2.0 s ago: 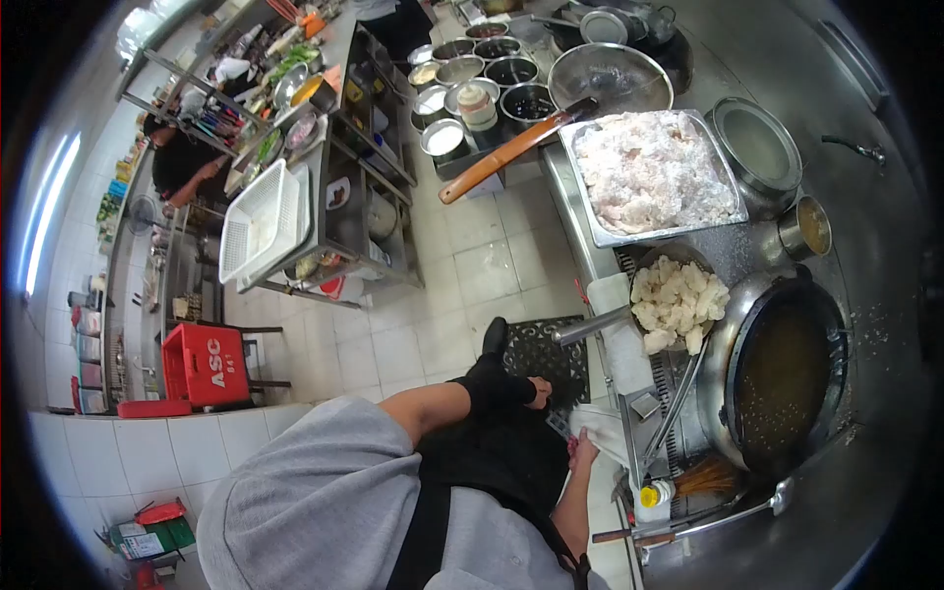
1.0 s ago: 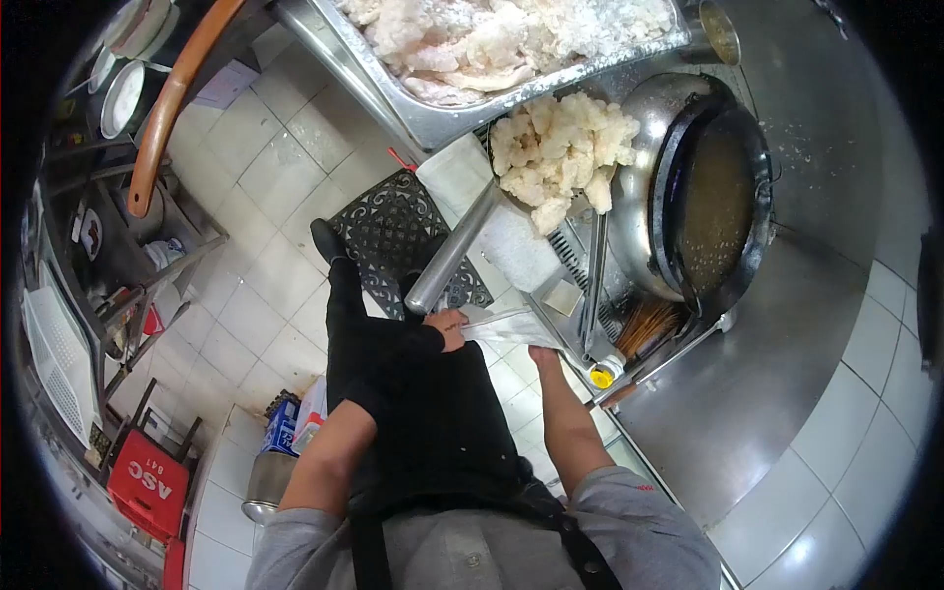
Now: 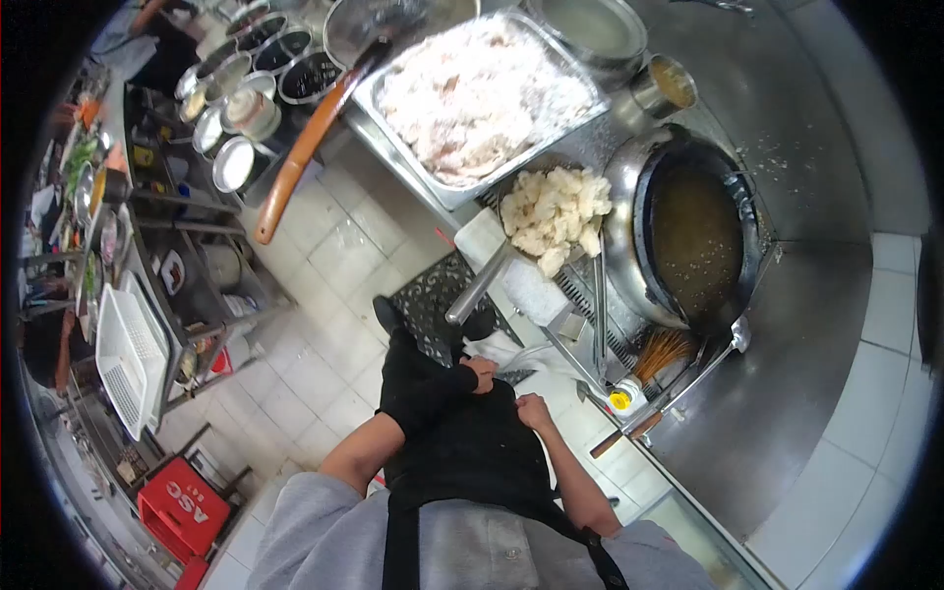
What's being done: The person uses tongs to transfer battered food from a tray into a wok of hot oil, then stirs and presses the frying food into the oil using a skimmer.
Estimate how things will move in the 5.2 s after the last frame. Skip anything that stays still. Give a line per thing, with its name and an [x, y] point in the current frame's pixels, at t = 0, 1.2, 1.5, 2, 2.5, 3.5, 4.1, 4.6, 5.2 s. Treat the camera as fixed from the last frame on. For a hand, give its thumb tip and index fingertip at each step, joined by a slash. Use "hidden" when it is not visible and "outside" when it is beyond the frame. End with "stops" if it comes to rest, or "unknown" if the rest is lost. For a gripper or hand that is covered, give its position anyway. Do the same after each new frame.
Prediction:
long metal tongs: [599, 310] [598, 305] [544, 246] [683, 265] [687, 230] [680, 281] [738, 324] [750, 284] [577, 94]
mesh skimmer with wooden handle: [363, 65] [363, 65] [363, 65] [363, 65] [365, 58] [368, 57] outside [686, 266] [702, 307]
battered food piece: hidden hidden hidden [670, 158] [671, 98] [673, 173] [711, 213] hidden hidden
left hand: [488, 385]/[489, 379] [402, 326]/[429, 277] [321, 246]/[345, 213] [294, 177]/[290, 160] [297, 189]/[304, 186] [302, 197]/[304, 188] [214, 159]/[219, 142] [506, 384]/[537, 351] [543, 400]/[581, 351]
right hand: [518, 399]/[518, 406] [595, 418]/[618, 409] [564, 360]/[597, 342] [672, 363]/[681, 371] [668, 353]/[680, 363] [663, 379]/[673, 390] [641, 414]/[644, 424] [695, 411]/[705, 408] [631, 173]/[654, 175]

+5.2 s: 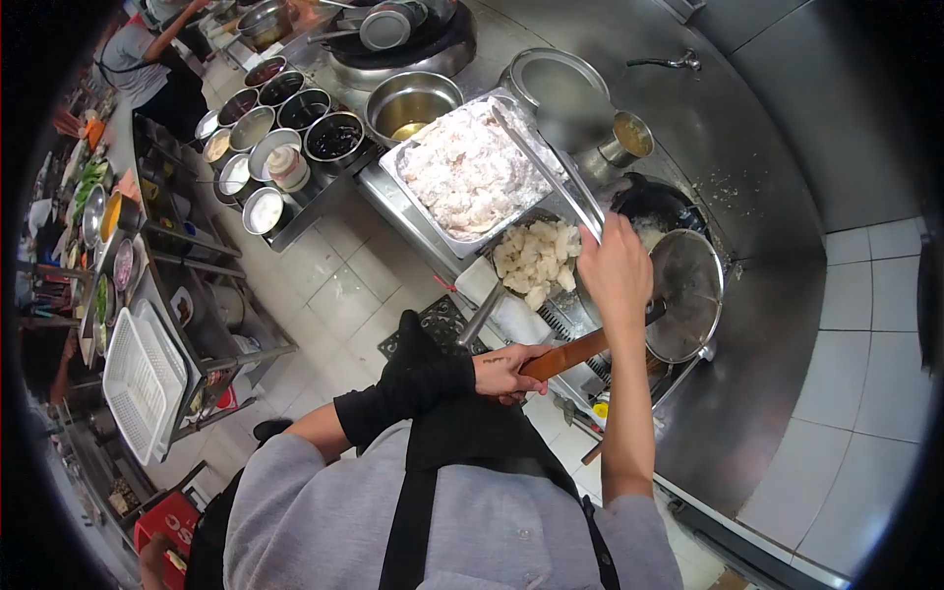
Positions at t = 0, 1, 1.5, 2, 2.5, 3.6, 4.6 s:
long metal tongs: [553, 173] [705, 262] [537, 204] [488, 203] [564, 224] [543, 236] [557, 227]
mesh skimmer with wooden handle: [649, 313] [659, 345] [622, 300] [614, 294] [623, 303] [621, 313] [631, 304]
left hand: [540, 390]/[564, 354] [545, 399]/[573, 376] [532, 374]/[554, 345] [520, 372]/[542, 343] [528, 372]/[553, 344] [528, 382]/[552, 354] [533, 378]/[562, 345]
right hand: [589, 228]/[605, 227] [716, 288]/[718, 290] [590, 271]/[607, 265] [537, 274]/[556, 255] [603, 304]/[618, 295] [592, 307]/[612, 301] [599, 305]/[615, 293]

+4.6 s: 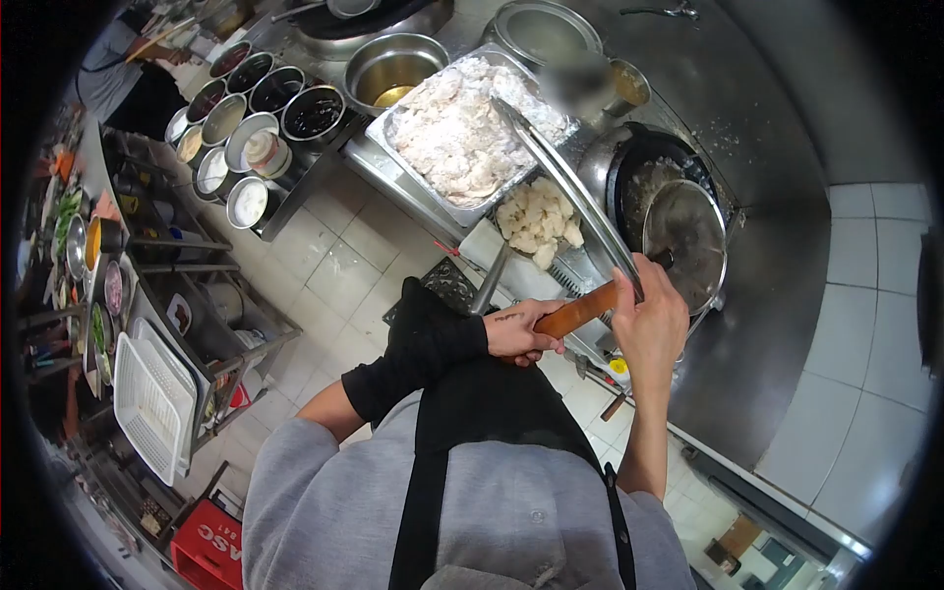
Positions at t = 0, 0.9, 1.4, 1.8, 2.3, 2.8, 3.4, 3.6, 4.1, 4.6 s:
long metal tongs: [574, 190] [704, 211] [623, 184] [502, 136] [628, 169] [510, 147] [694, 219] [698, 222] [621, 176] [479, 138]
mesh skimmer with wooden handle: [652, 265] [668, 288] [648, 272] [647, 272] [657, 279] [663, 285] [675, 293] [675, 300] [654, 284] [648, 279]
battered food piece: [504, 115] [670, 172] hidden hidden hidden hidden hidden hidden hidden hidden
battered food piece: hidden hidden hidden hidden hidden hidden [660, 155] [665, 190] hidden hidden
left hand: [556, 348]/[582, 311] [570, 359]/[590, 334] [557, 353]/[580, 319] [554, 350]/[573, 318] [561, 356]/[582, 328] [565, 358]/[581, 341] [572, 364]/[592, 340] [572, 368]/[593, 345] [560, 360]/[581, 333] [554, 354]/[570, 333]
right hand: [624, 273]/[639, 259] [723, 259]/[730, 264] [665, 256]/[679, 255] [561, 195]/[580, 185] [666, 248]/[675, 238] [562, 217]/[577, 211] [710, 284]/[719, 286] [719, 260]/[724, 259] [655, 241]/[671, 243] [527, 196]/[545, 189]

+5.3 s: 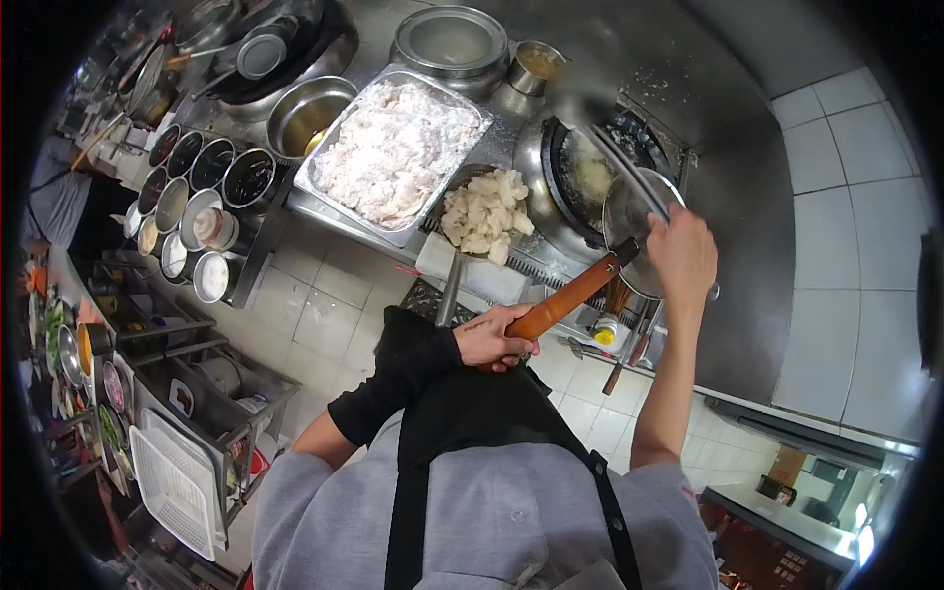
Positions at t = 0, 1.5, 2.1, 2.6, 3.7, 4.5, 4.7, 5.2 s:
long metal tongs: [622, 165] [450, 153] [458, 128] [622, 149] [450, 155] [450, 170] [464, 169] [478, 219]
mesh skimmer with wooden handle: [621, 255] [584, 239] [589, 237] [615, 242] [592, 227] [586, 222] stops
left hand: [531, 350]/[550, 321] [508, 341]/[524, 310] [511, 336]/[529, 305] [529, 340]/[548, 311] [518, 331]/[533, 302] [521, 326]/[532, 305] stops
right hand: [658, 221]/[669, 223] [507, 226]/[534, 219] [508, 182]/[528, 185] [660, 186]/[665, 188] [502, 205]/[520, 203] [510, 225]/[525, 214] [524, 229]/[538, 220] [541, 274]/[560, 251]

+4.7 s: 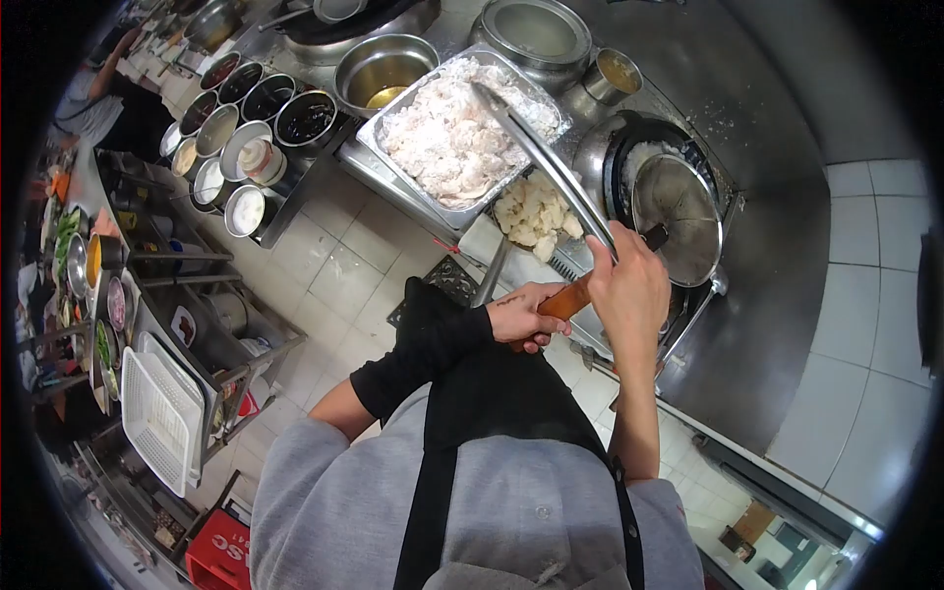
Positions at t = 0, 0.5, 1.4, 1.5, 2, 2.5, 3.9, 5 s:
long metal tongs: [555, 165] [554, 216] [580, 178] [597, 180] [697, 218] [704, 210] [690, 189] [497, 126]
mesh skimmer with wooden handle: [649, 242] [651, 242] [663, 250] [665, 253] [672, 275] [672, 301] [680, 282] [653, 249]
battered food piece: hidden hidden hidden [536, 104] [662, 140] hidden hidden hidden
left hand: [567, 327]/[581, 308] [567, 326]/[580, 307] [577, 330]/[593, 310] [578, 332]/[595, 311] [581, 345]/[598, 324] [580, 365]/[599, 340] [582, 351]/[599, 329] [562, 337]/[577, 318]
right hand: [601, 239]/[613, 233] [603, 285]/[626, 267] [625, 260]/[641, 244] [638, 265]/[654, 251] [716, 284]/[725, 286] [739, 209]/[738, 206] [705, 223]/[706, 224] [538, 194]/[557, 198]

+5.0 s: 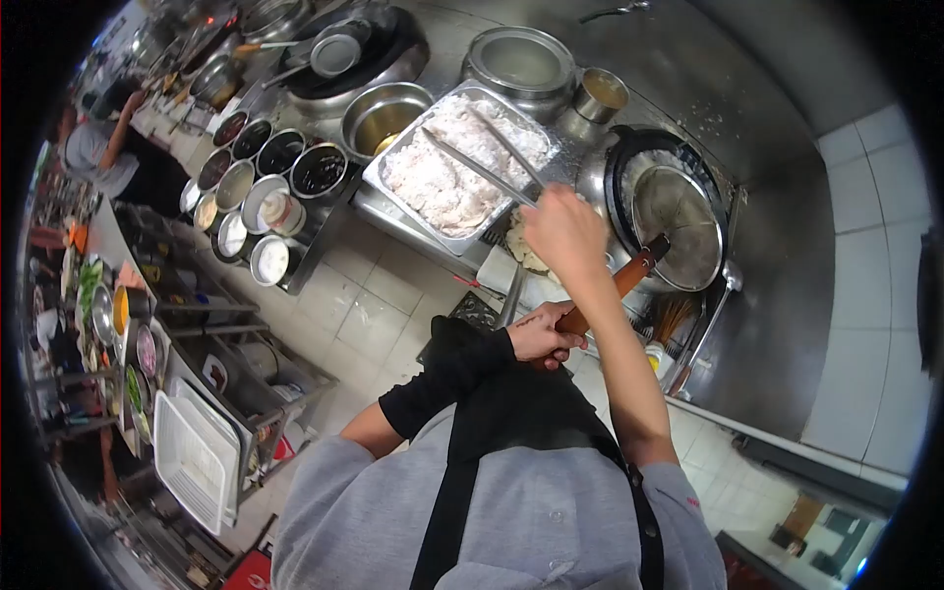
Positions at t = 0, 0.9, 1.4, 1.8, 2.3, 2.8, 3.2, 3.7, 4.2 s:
long metal tongs: [490, 156] [735, 238] [754, 299] [610, 192] [501, 132] [658, 184] [743, 308] [750, 268] [551, 244]
mesh skimmer with wooden handle: [653, 249] [673, 243] [675, 242] [666, 239] [650, 236] [671, 244] [675, 234] [677, 241] [650, 236]
battered food piece: hidden hidden hidden hidden [451, 103] [607, 88] [742, 266] hidden hidden
left hand: [579, 347]/[591, 328] [588, 334]/[601, 307] [589, 329]/[601, 300] [594, 329]/[608, 306] [577, 333]/[594, 311] [590, 333]/[605, 301] [588, 319]/[600, 293] [604, 325]/[613, 301] [585, 329]/[593, 309]
right hand: [536, 213]/[554, 215] [738, 305]/[742, 312] [742, 336]/[745, 349] [645, 272]/[658, 266] [560, 179]/[562, 178] [689, 260]/[700, 260] [741, 350]/[745, 357] [745, 332]/[748, 338] [609, 300]/[627, 289]

